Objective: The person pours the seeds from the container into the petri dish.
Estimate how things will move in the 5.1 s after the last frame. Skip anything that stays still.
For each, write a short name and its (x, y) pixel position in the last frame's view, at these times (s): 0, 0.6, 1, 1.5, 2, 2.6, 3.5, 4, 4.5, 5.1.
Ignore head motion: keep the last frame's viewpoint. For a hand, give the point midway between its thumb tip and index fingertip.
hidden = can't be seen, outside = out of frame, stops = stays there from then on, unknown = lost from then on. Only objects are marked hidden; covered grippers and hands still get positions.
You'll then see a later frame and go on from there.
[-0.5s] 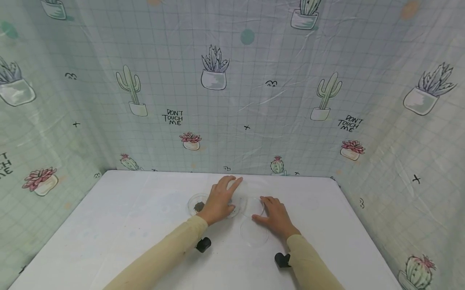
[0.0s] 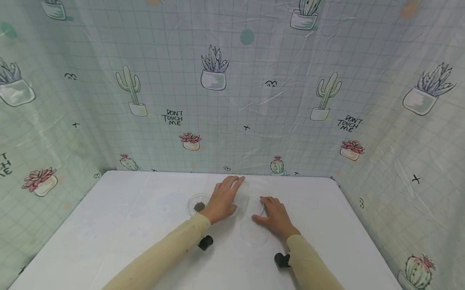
left hand: (239, 192) (242, 193) (244, 193) (247, 192) (249, 192) (249, 193) (248, 191) (244, 191) (238, 192) (231, 190)

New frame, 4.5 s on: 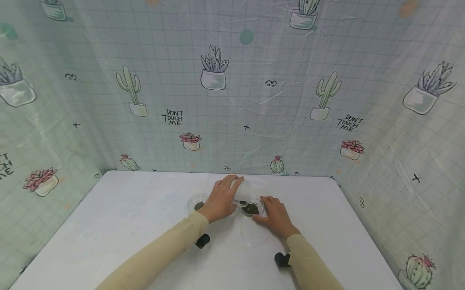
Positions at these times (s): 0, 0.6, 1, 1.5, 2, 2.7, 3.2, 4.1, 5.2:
clear plastic seed container: (238, 193) (234, 192) (230, 191) (231, 191) (238, 193) (244, 194) (245, 193) (235, 189) (220, 186)
left hand: (238, 192) (231, 189) (226, 190) (227, 191) (239, 192) (249, 194) (251, 193) (237, 187) (216, 185)

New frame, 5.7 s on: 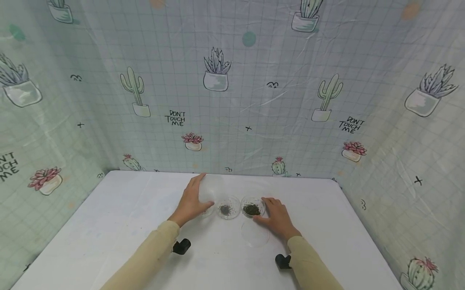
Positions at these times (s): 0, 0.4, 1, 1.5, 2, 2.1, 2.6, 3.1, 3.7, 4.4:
clear plastic seed container: (209, 190) (200, 191) (188, 192) (180, 194) (176, 197) (176, 197) stops
left hand: (207, 188) (197, 188) (184, 191) (174, 192) (169, 194) (168, 195) (166, 198) (169, 194) (184, 193) (204, 200)

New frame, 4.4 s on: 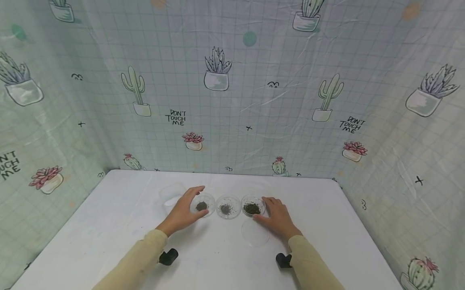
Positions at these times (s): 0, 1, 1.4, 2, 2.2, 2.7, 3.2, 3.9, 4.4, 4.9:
clear round petri dish lid: (255, 232) (255, 232) (255, 232) (255, 232) (255, 232) (250, 235) (248, 235) (248, 237) (248, 230) (245, 216)
left hand: (204, 200) (230, 218) (239, 229) (243, 240) (241, 241) (235, 241) (241, 237) (250, 239) (250, 231) (246, 216)

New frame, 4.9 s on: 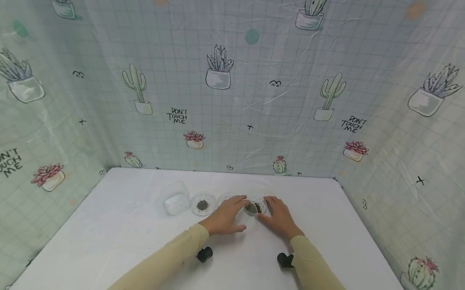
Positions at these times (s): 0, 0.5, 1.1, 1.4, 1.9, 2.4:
clear round petri dish lid: (246, 214) (250, 206) (254, 205) (256, 206) (256, 206) hidden
left hand: (247, 215) (249, 207) (254, 206) (256, 206) (259, 207) unknown

